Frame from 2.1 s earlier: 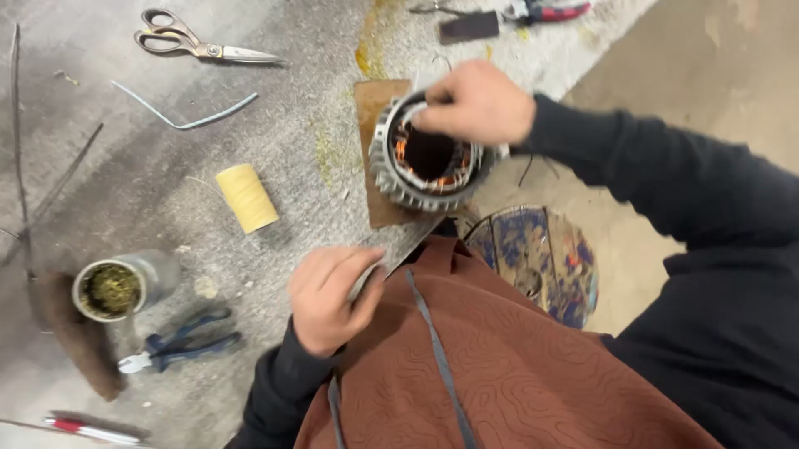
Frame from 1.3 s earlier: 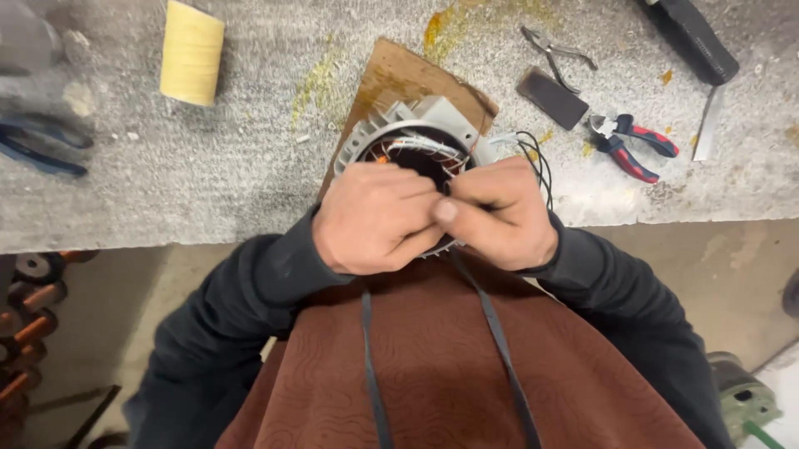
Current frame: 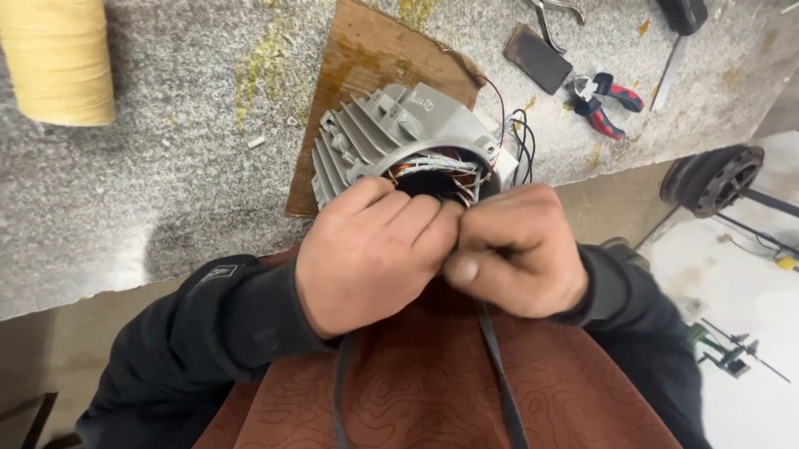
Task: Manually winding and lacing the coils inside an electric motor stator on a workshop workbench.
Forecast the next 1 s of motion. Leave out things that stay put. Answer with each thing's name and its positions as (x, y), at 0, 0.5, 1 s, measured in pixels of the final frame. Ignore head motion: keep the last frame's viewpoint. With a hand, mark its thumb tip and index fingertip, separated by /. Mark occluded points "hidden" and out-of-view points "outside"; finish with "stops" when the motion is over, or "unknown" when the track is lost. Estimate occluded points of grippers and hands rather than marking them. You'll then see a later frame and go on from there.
left hand: (443, 245)/(451, 218) (455, 226)/(443, 228) (453, 233)/(470, 201)
right hand: (450, 279)/(485, 273) (578, 328)/(527, 293) (608, 323)/(531, 293)

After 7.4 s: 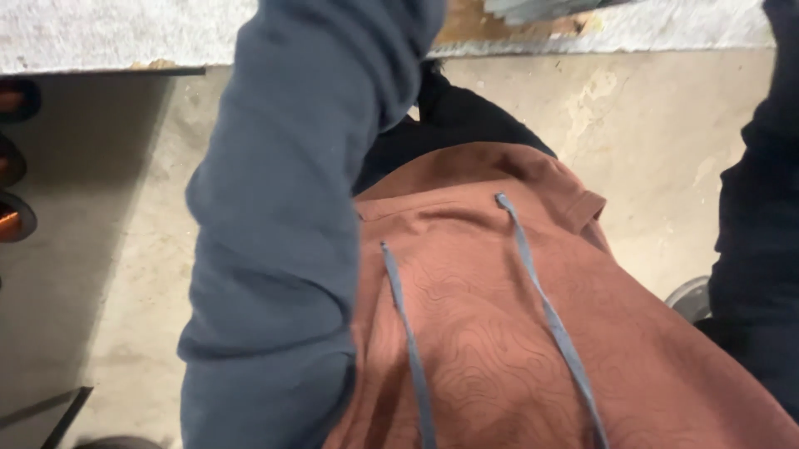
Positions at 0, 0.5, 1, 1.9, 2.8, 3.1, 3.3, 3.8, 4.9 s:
length of cream lacing string: hidden hidden outside (665, 54) (665, 20) outside outside outside outside

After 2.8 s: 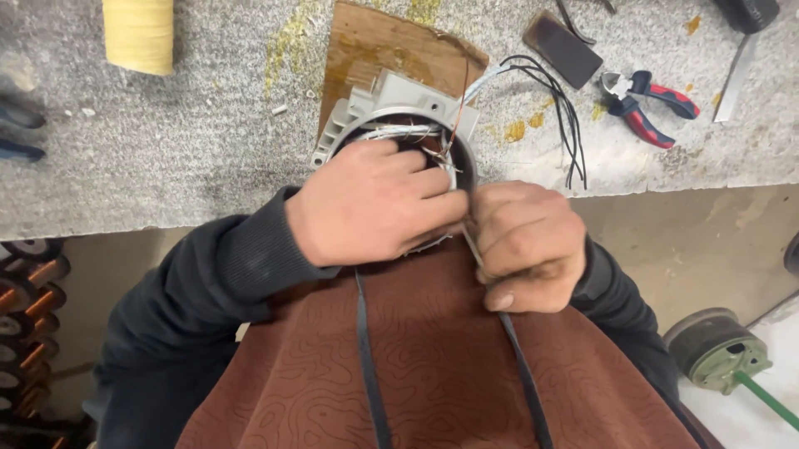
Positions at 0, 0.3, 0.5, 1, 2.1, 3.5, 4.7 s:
grey finned motor stator with copper coils: (397, 156) (391, 153) (379, 149) (397, 150) (375, 143) (419, 154) (413, 159)
length of cream lacing string: (472, 243) (464, 223) (472, 219) (472, 199) (459, 206) (452, 206) (456, 287)
left hand: (443, 220)/(441, 207) (443, 229)/(429, 215) (451, 236)/(434, 223) (414, 201)/(429, 183) (423, 227)/(423, 202) (424, 172)/(420, 161) (444, 291)/(413, 270)
right hand: (487, 302)/(492, 277) (506, 291)/(486, 250) (454, 253)/(476, 202) (488, 219)/(497, 202) (463, 219)/(477, 203) (460, 213)/(478, 190) (482, 317)/(495, 290)

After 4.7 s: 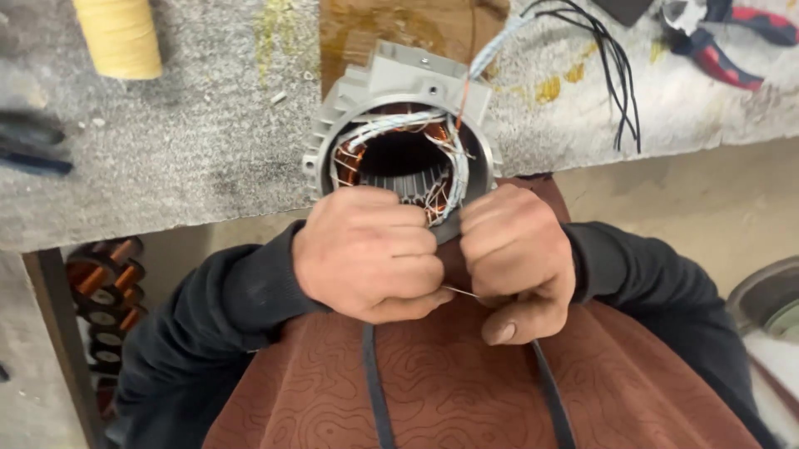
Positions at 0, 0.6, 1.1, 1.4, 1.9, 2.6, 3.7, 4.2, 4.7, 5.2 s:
grey finned motor stator with copper coils: (402, 147) (402, 147) (401, 168) (389, 178) (390, 169) (356, 149) (381, 154) (377, 161) (418, 182) (428, 206)
dark flat wedge tool: (624, 7) (624, 7) (624, 7) (620, 9) (622, 150) (406, 145) hidden hidden (558, 88) (652, 8)
length of cream lacing string: (459, 292) (446, 260) (397, 268) (391, 261) (409, 271) (387, 244) (376, 240) (386, 253) (412, 264) (435, 210)
left hand: (448, 294)/(413, 273) (423, 280)/(386, 260) (408, 276)/(359, 272) (386, 270)/(344, 274) (403, 290)/(358, 274) (385, 264)/(330, 248) (382, 254)/(333, 249) (393, 263)/(338, 263) (410, 275)/(355, 273) (434, 243)/(404, 258)
right hand: (483, 332)/(505, 292) (431, 301)/(477, 259) (404, 285)/(435, 262) (611, 44)/(638, 19) (624, 154)/(671, 136) (429, 171)/(447, 161) (437, 186)/(452, 174) (441, 163)/(447, 160) (565, 100)/(579, 60) (445, 228)/(445, 182)

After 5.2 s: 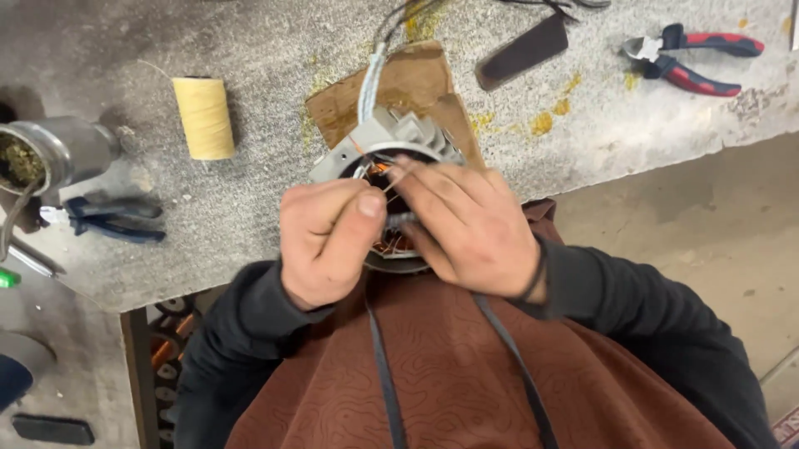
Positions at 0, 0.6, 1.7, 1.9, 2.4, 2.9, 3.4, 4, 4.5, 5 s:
grey finned motor stator with copper coils: (390, 190) (409, 144) (409, 129) (403, 130) (381, 164) (388, 189) (400, 185) (394, 188) (392, 192) (402, 192)
length of cream lacing string: (390, 185) (395, 175) (361, 182) (375, 199) (362, 189) (333, 144) (367, 125) (423, 135) (397, 116) (378, 124)
left hand: (389, 207)/(374, 230) (402, 182)/(382, 191) (356, 193)/(332, 200) (355, 185)/(350, 202) (356, 192)/(360, 174) (390, 183)/(359, 125) (390, 186)/(362, 125) (379, 153)/(370, 144) (371, 144)/(364, 132) (372, 135)/(362, 127)
right hand: (415, 218)/(402, 173) (400, 204)/(393, 170) (382, 224)/(384, 202) (392, 226)/(401, 210) (402, 201)/(418, 210) (350, 138)/(370, 165) (392, 104)/(421, 136) (445, 190)/(447, 171) (434, 160)/(429, 148) (418, 141)/(388, 133)

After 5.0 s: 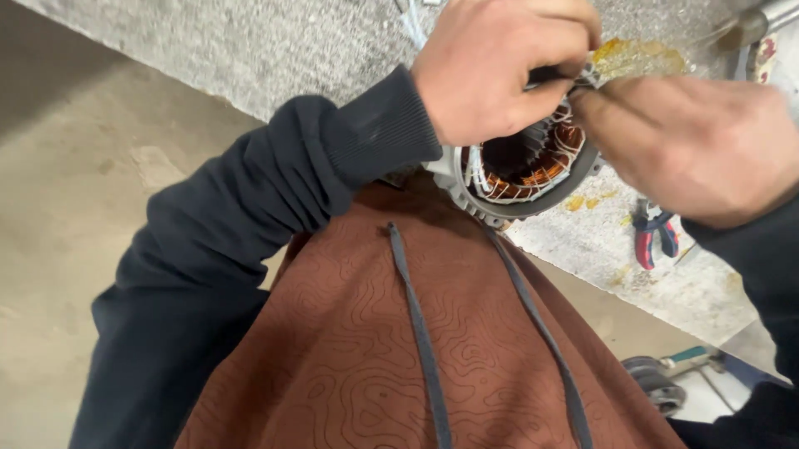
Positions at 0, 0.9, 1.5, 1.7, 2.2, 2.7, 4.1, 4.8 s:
grey finned motor stator with copper coils: (518, 150) (511, 145) (554, 149) (551, 147) (565, 159) (567, 158) (574, 151) (529, 143)
length of cream lacing string: (582, 80) (564, 103) (579, 131) (573, 144) (587, 144) (592, 135) (587, 166) (549, 182)
left hand: (557, 80)/(561, 66) (552, 85)/(553, 72) (571, 96)/(578, 86) (570, 95)/(577, 88) (583, 103)/(592, 95) (585, 100)/(592, 92) (570, 211)/(550, 204) (551, 240)/(506, 203)
right hand: (597, 127)/(583, 96) (641, 106)/(646, 110) (586, 160)/(596, 152) (605, 181)/(633, 167) (602, 146)/(631, 159) (578, 149)/(594, 161) (532, 185)/(561, 134) (506, 207)/(524, 186)

